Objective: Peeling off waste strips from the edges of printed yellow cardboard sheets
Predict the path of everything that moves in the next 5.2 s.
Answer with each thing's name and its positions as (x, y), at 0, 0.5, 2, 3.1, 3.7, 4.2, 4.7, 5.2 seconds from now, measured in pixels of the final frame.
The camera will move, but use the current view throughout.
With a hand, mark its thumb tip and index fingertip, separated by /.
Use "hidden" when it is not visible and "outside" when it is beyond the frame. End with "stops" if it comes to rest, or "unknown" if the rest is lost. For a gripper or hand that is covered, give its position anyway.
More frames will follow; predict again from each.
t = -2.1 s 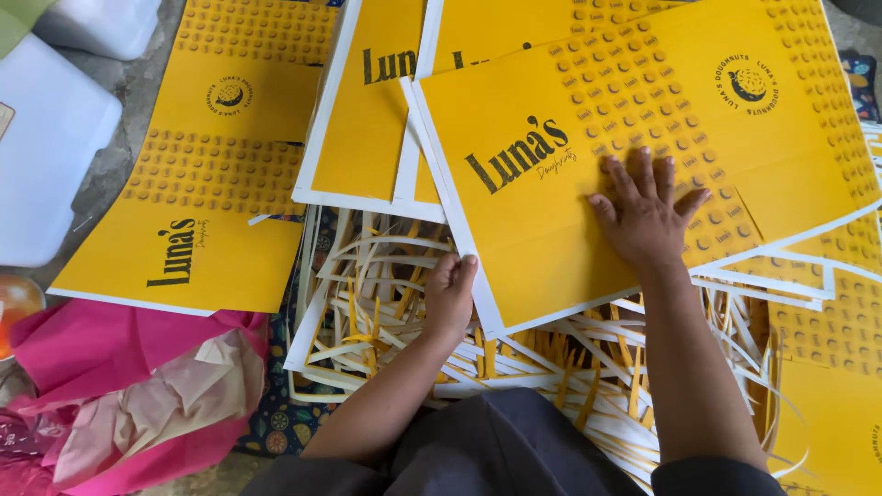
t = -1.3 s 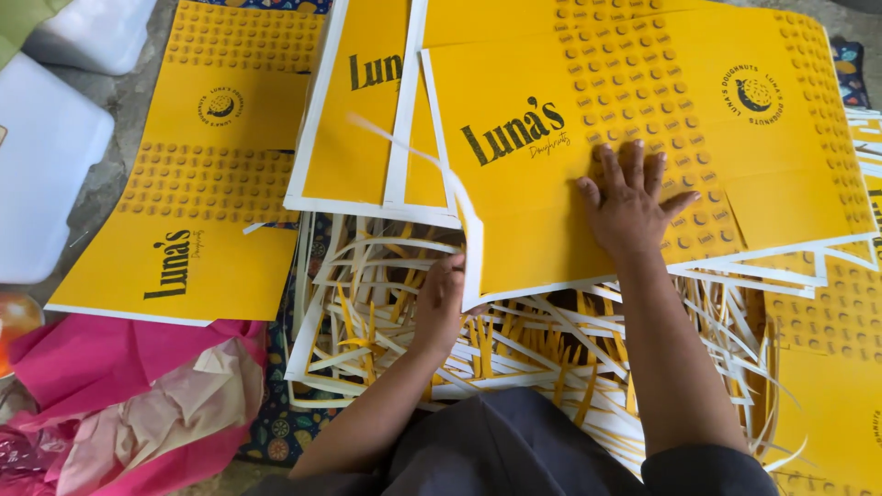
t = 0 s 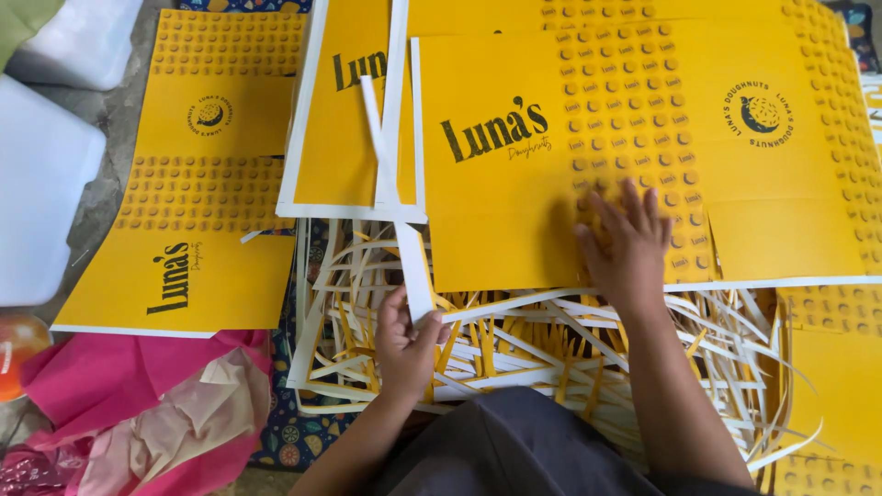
yellow printed cardboard sheet: (668, 154) (681, 159) (685, 160) (698, 157) stops
long white cardboard waste strip: (434, 320) (479, 319) (525, 299) (546, 322) stops
left hand: (437, 319)/(416, 289) (477, 352)/(474, 333) (578, 219)/(559, 180) (575, 224)/(562, 179) stops
right hand: (579, 228)/(593, 195) (579, 293)/(568, 315) (567, 282)/(555, 302) (599, 285)/(584, 315) (622, 280)/(591, 290) (619, 288)/(589, 298) (618, 284)/(591, 301) (625, 285)/(598, 294)

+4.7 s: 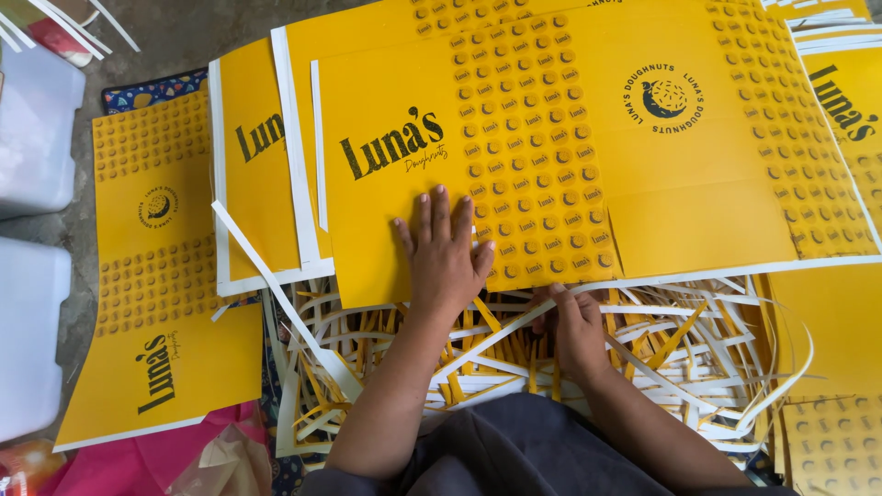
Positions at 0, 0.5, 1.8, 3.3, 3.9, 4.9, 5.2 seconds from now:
yellow printed cardboard sheet: (590, 141) (588, 141) (572, 165) (474, 196) (424, 214) (426, 224) (423, 226)
long white cardboard waste strip: (489, 340) (492, 340) (527, 319) (598, 355) (552, 347) (576, 360) (561, 397)
left hand: (488, 242)/(466, 200) (488, 243)/(466, 201) (465, 261)/(445, 224) (495, 252)/(480, 207) (423, 257)/(410, 228) (413, 265)/(401, 240) (411, 266)/(399, 240)
right hand: (554, 283)/(534, 305) (564, 281)/(541, 295) (625, 295)/(619, 298) (639, 334)/(617, 361) (738, 360)/(715, 358) (681, 304)/(679, 287) (678, 294)/(672, 292)

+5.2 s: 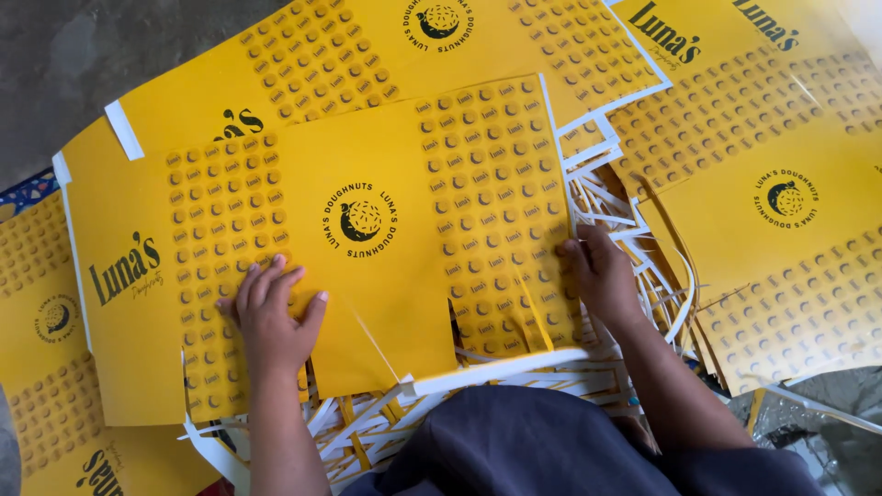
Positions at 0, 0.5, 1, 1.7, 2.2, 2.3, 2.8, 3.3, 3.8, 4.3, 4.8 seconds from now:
yellow printed cardboard sheet: (314, 251) (311, 251) (309, 244) (309, 244) (306, 253) (304, 256) (331, 279) (310, 247) (293, 278) (401, 259) outside
long white cardboard waste strip: (510, 366) (529, 368) (549, 385) (559, 390) (544, 377) (526, 362) (530, 362) (223, 437) stops
left hand: (321, 292)/(300, 271) (319, 294)/(302, 273) (322, 294)/(305, 273) (323, 296)/(304, 274) (323, 296)/(306, 275) (318, 297)/(303, 278) (325, 298)/(309, 278) (320, 268)/(297, 246) (326, 273)/(291, 247) (403, 290)/(390, 253) (548, 327)/(559, 294)
right hand: (569, 240)/(566, 239) (573, 197)/(562, 190) (576, 167)/(580, 162) (566, 78)/(544, 88) (565, 127)/(570, 125) (599, 127)/(590, 126) (658, 185)/(651, 191) (567, 257)/(593, 215) (588, 231)/(588, 217) (640, 233)/(638, 236) (835, 362)/(826, 359)

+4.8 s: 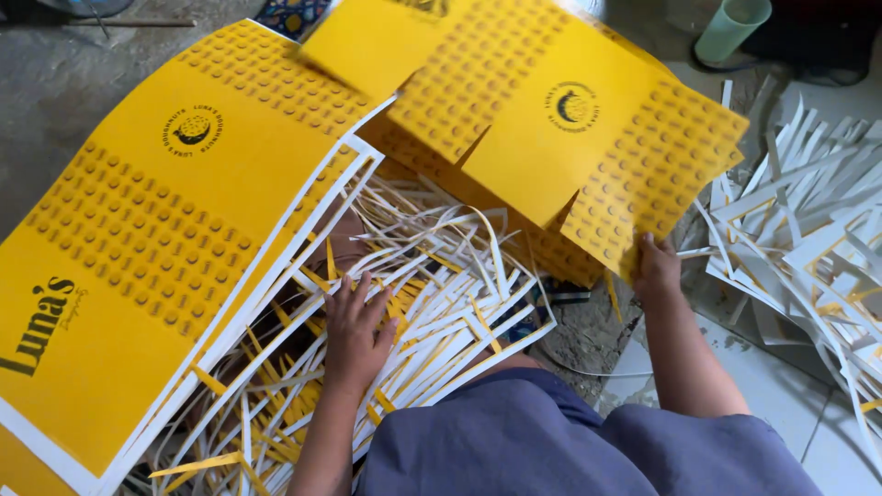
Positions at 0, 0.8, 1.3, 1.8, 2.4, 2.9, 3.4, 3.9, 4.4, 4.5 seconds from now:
yellow printed cardboard sheet: (531, 96) (498, 110) (385, 192) (385, 192) hidden hidden hidden hidden hidden hidden
long white cardboard waste strip: (207, 338) (207, 338) (207, 338) (207, 338) (207, 338) (207, 338) (207, 338) (218, 370) (209, 378) (207, 379)
left hand: (399, 320)/(391, 289) (401, 320)/(397, 295) (287, 348)/(263, 326) outside outside outside (85, 490)/outside (51, 473)/(18, 476) outside/(20, 478) outside/(16, 479)
right hand: (646, 227)/(645, 228) (626, 233)/(628, 240) (577, 226)/(580, 203) (303, 260)/(286, 247) (149, 377)/(123, 353) (157, 373)/(130, 348) (158, 374)/(123, 352) (159, 376)/(125, 349) (172, 396)/(119, 365) (170, 393)/(121, 363)

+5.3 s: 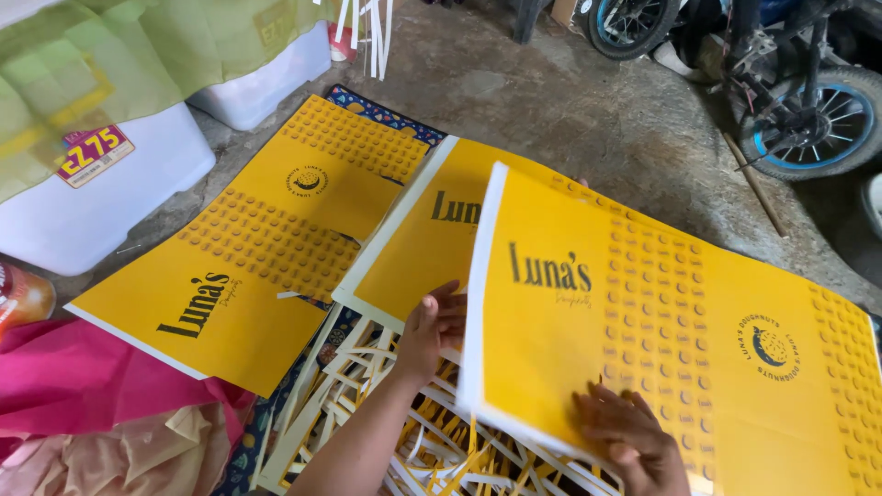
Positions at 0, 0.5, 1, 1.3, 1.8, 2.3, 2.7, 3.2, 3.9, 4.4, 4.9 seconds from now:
yellow printed cardboard sheet: (689, 351) (693, 377) (694, 377) (694, 378) (695, 375) (697, 373) (699, 366) (692, 371) (698, 379) (704, 387) (705, 373)
long white cardboard waste strip: (517, 430) (453, 461) (451, 462) (454, 465) (452, 461) (458, 462) (461, 464) (456, 461) (444, 414) (502, 446) (507, 430)
left hand: (427, 298)/(457, 285) (469, 311)/(472, 298) (457, 305)/(457, 319) (463, 305)/(463, 312) (487, 216)/(476, 238) (465, 209)/(468, 225) (478, 320)/(467, 321) (454, 406)/(450, 371) (442, 420)/(419, 375) (538, 427)/(547, 389) (552, 357)/(548, 314)
right hand: (620, 440)/(583, 426) (571, 385)/(586, 347) (569, 383)/(585, 347) (571, 383)/(587, 349) (571, 381)/(585, 347) (573, 379)/(587, 346) (572, 375)/(585, 343) (568, 373)/(583, 347) (580, 364)/(592, 342) (534, 483)/(504, 471) (549, 457)/(535, 472)

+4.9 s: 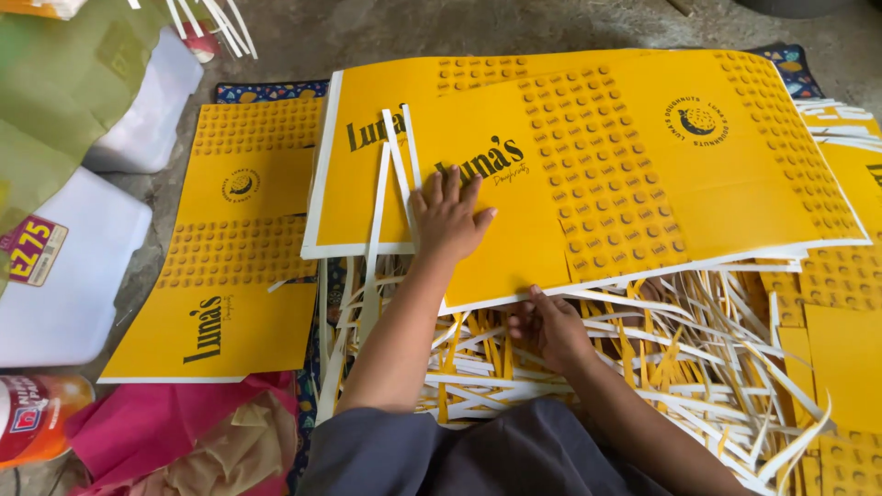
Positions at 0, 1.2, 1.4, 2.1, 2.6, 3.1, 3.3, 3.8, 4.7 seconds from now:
yellow printed cardboard sheet: (637, 163) (636, 167) (635, 162) (644, 191) (584, 217) stops
long white cardboard waste strip: (510, 299) (521, 292) (525, 292) (567, 309) (547, 331) (549, 327) (550, 327) (551, 330) (554, 350)
left hand: (492, 208)/(477, 177) (484, 202)/(474, 168) (485, 202)/(474, 168) (478, 211)/(475, 174) (562, 223)/(556, 178) (576, 229)/(562, 188) stops
right hand: (530, 289)/(527, 307) (615, 282)/(605, 289) (610, 280)/(607, 287) (698, 292)/(681, 299) (566, 322)/(561, 335) (570, 322)/(561, 336) (570, 323)/(561, 335) (571, 326)/(565, 336) (551, 340)/(548, 350)

